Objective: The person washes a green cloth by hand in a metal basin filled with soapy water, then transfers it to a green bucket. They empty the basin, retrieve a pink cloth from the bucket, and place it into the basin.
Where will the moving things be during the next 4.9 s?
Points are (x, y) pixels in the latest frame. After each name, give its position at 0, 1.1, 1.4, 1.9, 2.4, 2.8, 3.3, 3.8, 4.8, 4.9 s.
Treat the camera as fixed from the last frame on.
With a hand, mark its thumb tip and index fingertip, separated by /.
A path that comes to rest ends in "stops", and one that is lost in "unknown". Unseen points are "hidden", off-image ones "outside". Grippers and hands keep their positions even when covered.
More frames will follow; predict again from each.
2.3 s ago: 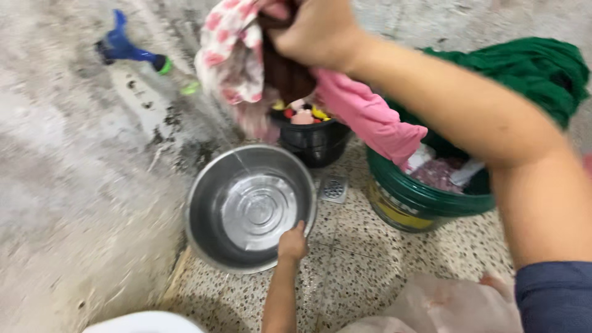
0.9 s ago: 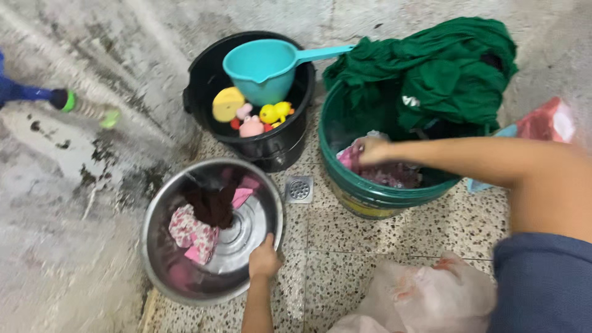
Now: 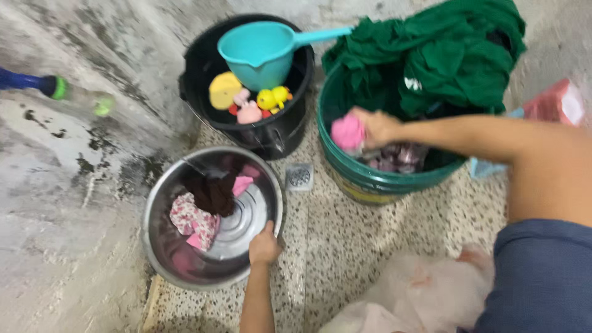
pink, grey and mauve clothes bunch: (365, 143) (147, 127) (184, 184) (216, 210) stops
pale green and pink clothes bunch: hidden hidden hidden hidden (386, 173) (378, 172) (362, 134) (234, 57) (203, 185) (203, 185)
right hand: (358, 150)/(352, 116) (151, 138)/(116, 57) (172, 174)/(135, 138) (340, 125)/(339, 126) (361, 181)/(346, 160) (364, 180)/(351, 161) (359, 145)/(343, 122) (235, 84)/(193, 25) (361, 145)/(356, 148) (364, 153)/(357, 145)

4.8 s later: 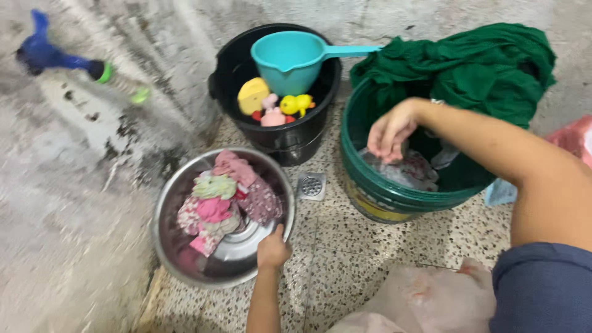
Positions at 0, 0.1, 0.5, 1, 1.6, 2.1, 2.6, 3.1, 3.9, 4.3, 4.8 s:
white patterned clothes bunch: (403, 170) (403, 170) (389, 163) (384, 164) (387, 121) (282, 63) (181, 106) (205, 206) stops
small white and pink cloth: hidden hidden hidden hidden hidden hidden hidden hidden (411, 181) (411, 181) (387, 157)
right hand: (382, 157)/(376, 160) (382, 166)/(375, 158) (370, 176)/(390, 137) (376, 178)/(381, 147) (386, 133)/(392, 89) (266, 59)/outside (128, 60)/(121, 38) (204, 185)/(183, 173) (374, 186)/(363, 168) (389, 203)/(371, 178) (404, 194)/(395, 178)

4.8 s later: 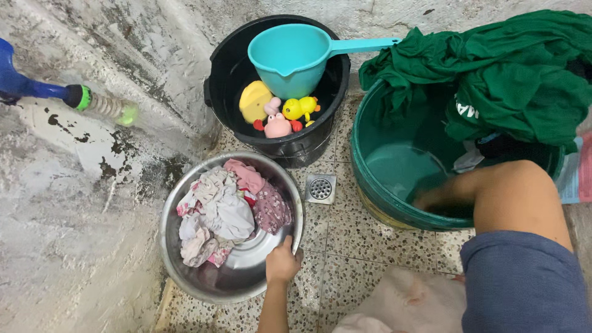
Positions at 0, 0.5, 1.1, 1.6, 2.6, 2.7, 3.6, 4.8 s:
round metal basin: (231, 227) (232, 221) (233, 220) (228, 216) (236, 213) (232, 215) (233, 219) (231, 222)
small white and pink cloth: (410, 160) (380, 132) (260, 239) (271, 238) stops
left hand: (299, 252)/(290, 240) (298, 250)/(291, 237) (288, 265)/(281, 250) (276, 248)/(275, 241) (278, 261)/(276, 256) (274, 267)/(271, 259) (277, 273)/(270, 257) (279, 278)/(271, 261)
right hand: (424, 195)/(414, 177) (375, 127)/(372, 118) (264, 246)/(254, 238) (281, 257)/(271, 245) (305, 242)/(288, 235) (305, 243)/(290, 237) outside/(486, 323) (231, 218)/(237, 216)

